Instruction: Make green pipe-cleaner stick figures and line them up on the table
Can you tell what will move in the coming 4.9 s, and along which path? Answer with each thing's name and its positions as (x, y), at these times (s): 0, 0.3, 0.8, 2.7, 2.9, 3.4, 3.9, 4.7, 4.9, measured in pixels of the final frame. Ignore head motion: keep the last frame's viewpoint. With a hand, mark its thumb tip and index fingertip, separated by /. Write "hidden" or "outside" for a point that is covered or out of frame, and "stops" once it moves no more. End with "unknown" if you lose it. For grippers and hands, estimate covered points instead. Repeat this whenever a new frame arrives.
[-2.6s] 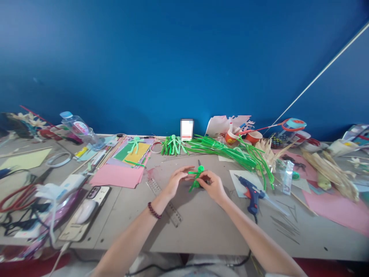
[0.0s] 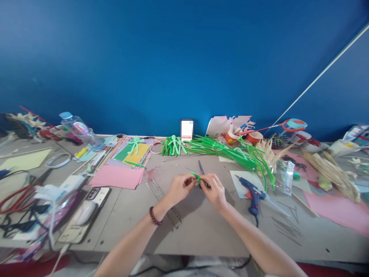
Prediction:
green pipe-cleaner stick figure: (198, 178) (198, 178) (198, 179) (196, 180) (196, 179) (196, 181) (196, 184) (199, 185) (205, 183)
left hand: (197, 181)/(199, 182) (195, 178)/(196, 181) (198, 178)/(193, 173) (195, 174)/(195, 178) (197, 177)/(194, 174) (197, 176)/(197, 176) (198, 176)/(198, 179) (198, 179)/(198, 180) (201, 181)/(198, 176)

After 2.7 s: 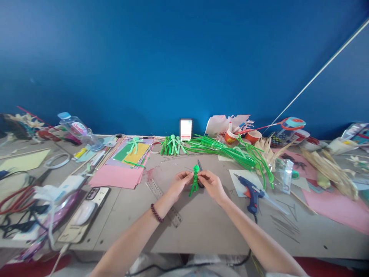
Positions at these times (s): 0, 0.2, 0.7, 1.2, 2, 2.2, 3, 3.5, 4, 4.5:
green pipe-cleaner stick figure: (195, 179) (195, 178) (195, 180) (195, 183) (198, 184) (204, 182) (200, 182) stops
left hand: (194, 173)/(194, 177) (196, 176)/(193, 173) (196, 175)/(196, 175) (197, 175)/(197, 178) (197, 178)/(197, 179) (200, 180)/(197, 175) (194, 180)/(198, 178) stops

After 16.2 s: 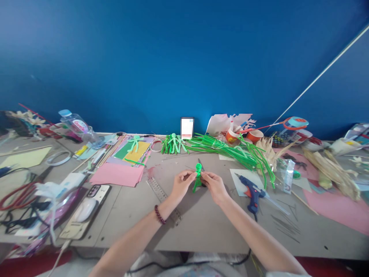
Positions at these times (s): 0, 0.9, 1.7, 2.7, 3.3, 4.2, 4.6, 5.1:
left hand: (197, 174)/(197, 176) (195, 173)/(194, 173) (194, 178)/(198, 175) (197, 178)/(198, 174) (195, 177)/(198, 176) (199, 177)/(196, 173) (194, 171)/(194, 167) (194, 171)/(194, 171)

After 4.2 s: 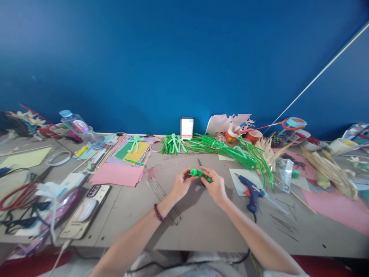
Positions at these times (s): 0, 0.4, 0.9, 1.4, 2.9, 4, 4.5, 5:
left hand: (198, 177)/(196, 173) (193, 171)/(193, 167) (193, 171)/(193, 171) (195, 175)/(194, 173) (194, 172)/(196, 171) (196, 175)/(196, 172) stops
right hand: (202, 177)/(200, 168) (198, 175)/(197, 175) (200, 177)/(196, 175) (200, 179)/(194, 176) (202, 175)/(199, 171) (200, 175)/(198, 174) stops

